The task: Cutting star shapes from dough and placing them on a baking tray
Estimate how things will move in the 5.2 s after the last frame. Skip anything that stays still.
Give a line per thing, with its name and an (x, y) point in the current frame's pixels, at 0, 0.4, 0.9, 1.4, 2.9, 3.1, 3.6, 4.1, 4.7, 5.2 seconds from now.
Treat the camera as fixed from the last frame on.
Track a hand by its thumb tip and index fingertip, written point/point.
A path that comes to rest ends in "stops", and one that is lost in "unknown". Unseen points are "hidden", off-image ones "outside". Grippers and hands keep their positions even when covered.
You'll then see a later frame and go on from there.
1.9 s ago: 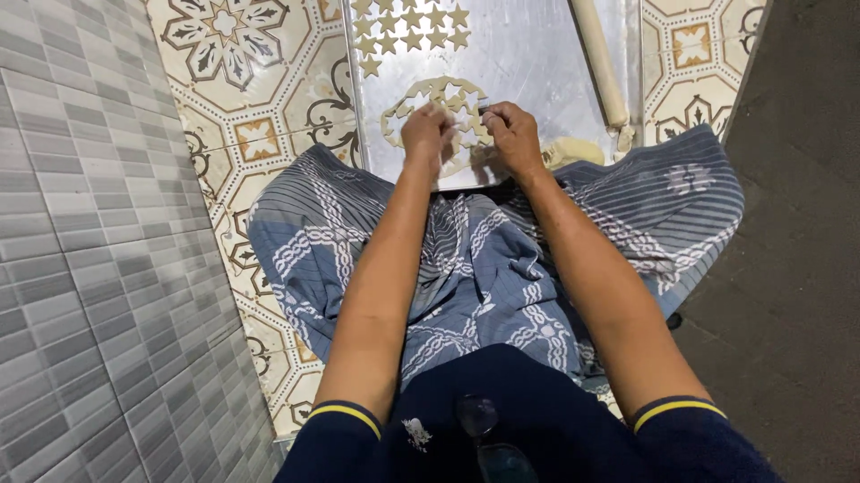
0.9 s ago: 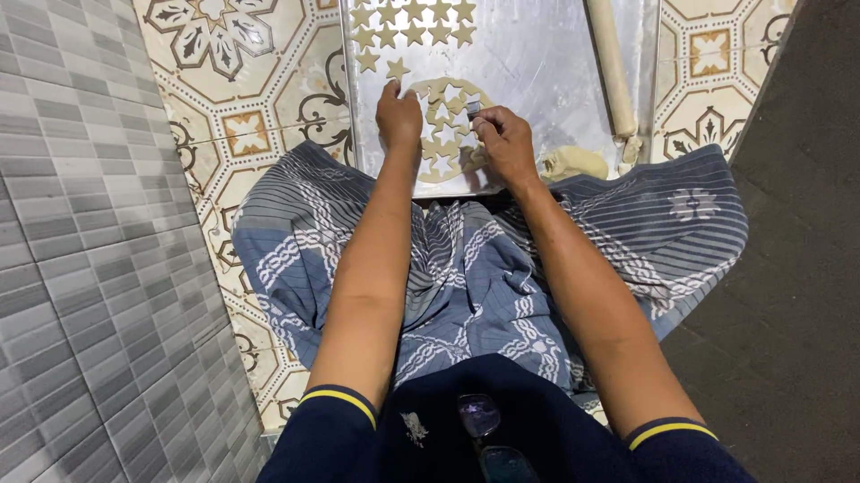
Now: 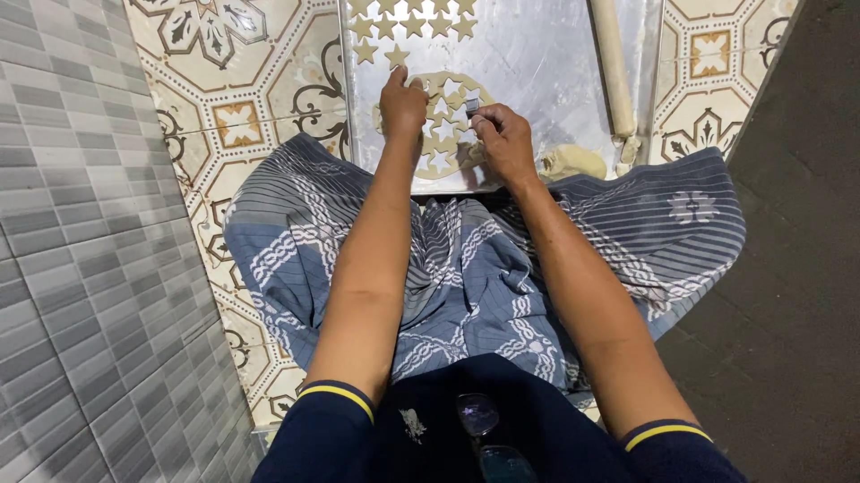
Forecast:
metal star cookie cutter: (473, 107) (471, 108) (470, 111) (468, 111) (465, 113) (466, 113) (467, 111) (465, 110) (508, 87) (512, 110)
dough star: (396, 56) (394, 51) (392, 52) (390, 54) (386, 55) (389, 60) (383, 49) stops
left hand: (416, 85)/(404, 71) (412, 81)/(398, 61) (420, 82)/(402, 58) (414, 81)/(391, 59) (406, 76)/(373, 55) (408, 77)/(379, 64) (411, 75)/(392, 57) (408, 78)/(384, 64) (430, 91)/(410, 66) (474, 163)/(469, 156)
right hand: (478, 122)/(473, 120) (477, 123)/(473, 121) (475, 124)/(471, 124) (474, 124)/(469, 124) (471, 126)/(468, 125) (472, 127)/(468, 125) (473, 125)/(469, 124) (471, 125)/(466, 122) (511, 96)/(507, 91) (515, 119)/(518, 114)

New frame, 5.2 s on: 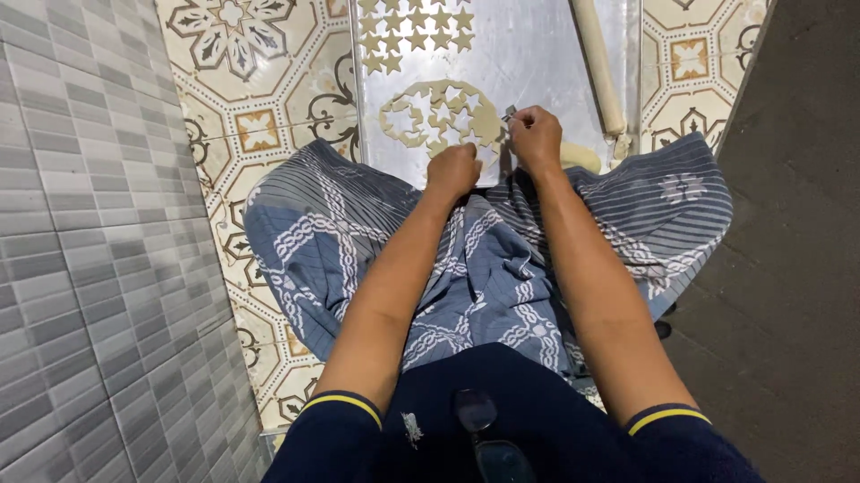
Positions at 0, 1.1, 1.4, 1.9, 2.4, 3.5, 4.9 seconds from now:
metal star cookie cutter: (509, 117) (482, 128) (482, 128) (482, 132) (481, 128) stops
left hand: (476, 165)/(471, 160) (464, 139)/(459, 142) (463, 138)/(459, 141) (467, 139)/(467, 133) (458, 126)/(458, 123) (468, 129)/(468, 129) (449, 113)/(451, 113)
right hand: (512, 125)/(515, 120) (489, 137)/(492, 131) (489, 137)/(492, 132) (492, 142)/(493, 130) (488, 138)/(493, 129) (497, 136)/(497, 133) (482, 133)/(489, 117)

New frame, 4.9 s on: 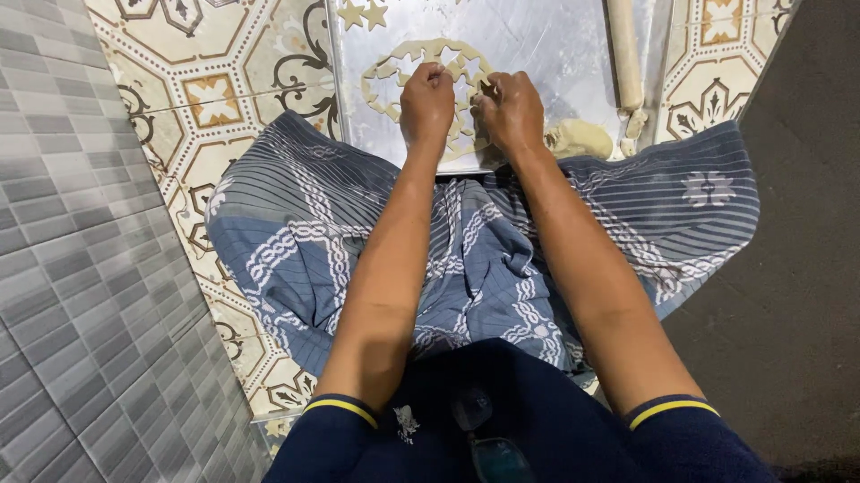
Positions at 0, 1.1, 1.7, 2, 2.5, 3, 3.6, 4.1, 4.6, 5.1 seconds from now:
metal star cookie cutter: (486, 89) (503, 97) hidden hidden hidden hidden hidden hidden (478, 98) (482, 93)
left hand: (444, 76)/(446, 75) (427, 100)/(422, 91) (341, 52)/(341, 38) (374, 34)/(359, 21) (370, 28)/(354, 14) (371, 27)/(356, 14) (371, 39)/(362, 26) (381, 47)/(374, 35) (399, 62)/(393, 51) (405, 74)/(398, 64)
right hand: (482, 100)/(491, 80) (493, 112)/(502, 96) (487, 64)/(507, 37) outside (443, 6)/outside (442, 13)/outside (477, 2)/outside (433, 63)/(452, 10) (476, 114)/(480, 96) (476, 110)/(484, 92)

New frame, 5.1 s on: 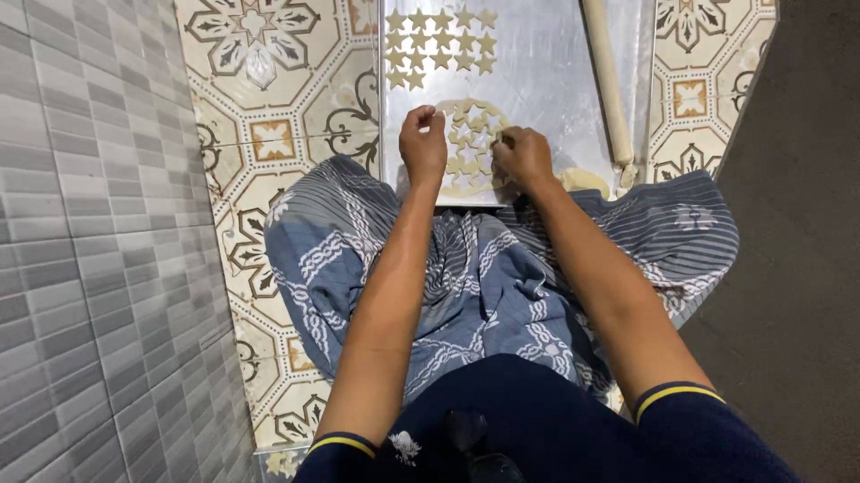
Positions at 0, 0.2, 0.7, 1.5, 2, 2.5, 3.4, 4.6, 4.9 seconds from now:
metal star cookie cutter: (500, 137) (514, 133) (503, 138) (501, 146) (521, 137) (513, 133) (532, 159) (555, 145) (547, 138)
dough star: hidden hidden hidden (486, 145) (442, 86) stops
left hand: (440, 114)/(434, 107) (452, 117)/(445, 109) (485, 133)/(481, 138) (480, 129)/(485, 141) (415, 110)/(419, 112) (453, 106)/(429, 90) (509, 171)/(497, 155) (491, 175)/(485, 167) (496, 160)/(455, 124)
right hand: (494, 149)/(501, 137) (513, 135)/(515, 126) (512, 134)/(513, 135) (503, 149)/(496, 148) (520, 144)/(514, 143) (511, 141)/(506, 140) (534, 158)/(528, 159) (552, 147)/(554, 147) (547, 144)/(546, 142)

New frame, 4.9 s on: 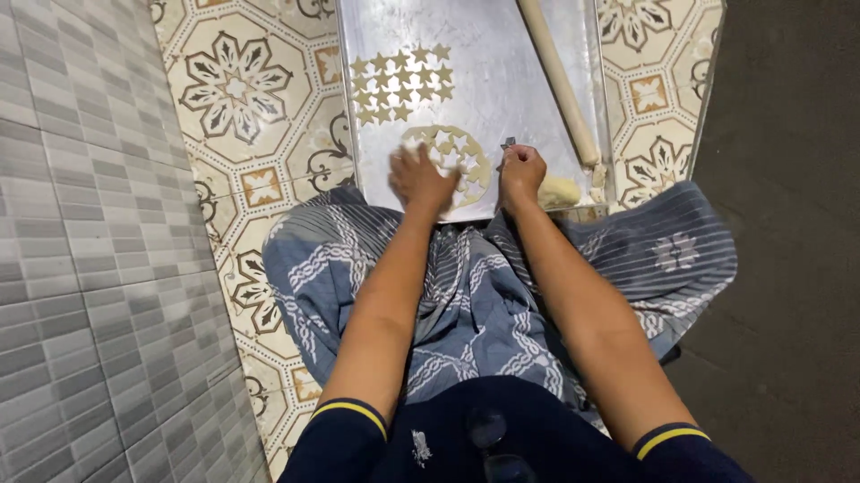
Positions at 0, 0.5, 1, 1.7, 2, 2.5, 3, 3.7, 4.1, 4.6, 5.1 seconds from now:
dough piece with star cutouts: (447, 161) (471, 187) (460, 186) (451, 197) (442, 191) (431, 193) (437, 190) (453, 201) (443, 198) (452, 192) (452, 186)
left hand: (460, 170)/(419, 143) (455, 196)/(459, 188) (460, 181)/(459, 175) (441, 177)/(446, 181) (431, 175)/(432, 172) (412, 173)/(416, 175) (419, 170)/(430, 168) (444, 163)/(456, 185) (432, 169)/(446, 187) (436, 165)/(463, 174) (454, 174)/(458, 169)
right hand: (513, 152)/(512, 149) (508, 158)/(518, 149) (456, 185)/(460, 185) (457, 215)/(449, 199) (446, 208)/(438, 197) (522, 193)/(526, 176) (467, 211)/(455, 177) (448, 208)/(454, 199) (447, 211)/(441, 200) (452, 202)/(450, 184) (464, 194)/(453, 180)

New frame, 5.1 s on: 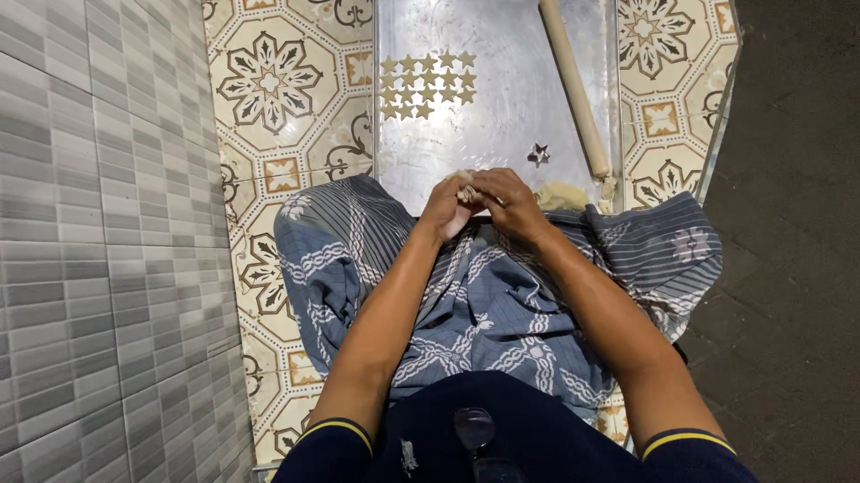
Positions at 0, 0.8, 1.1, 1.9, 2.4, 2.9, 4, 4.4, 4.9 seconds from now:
metal star cookie cutter: (539, 156) (539, 156) (539, 153) (568, 174) stops
dough piece with star cutouts: (466, 189) (463, 196) (455, 196) (463, 201) (452, 213) (461, 190) (458, 205) (464, 208) (467, 205)
left hand: (469, 178)/(473, 174) (460, 174)/(461, 169) (447, 185)/(445, 174) (459, 184)/(463, 178) (458, 190)/(459, 184) (479, 182)/(480, 179) (449, 176)/(467, 192) (461, 174)/(464, 180) (460, 178)/(468, 198)
right hand: (477, 195)/(467, 180) (465, 203)/(461, 178) (495, 166)/(503, 155) (463, 207)/(464, 192) (460, 212)/(456, 201) (466, 205)/(465, 182) (455, 208)/(457, 196) (462, 197)/(460, 188) (463, 197)/(461, 192)

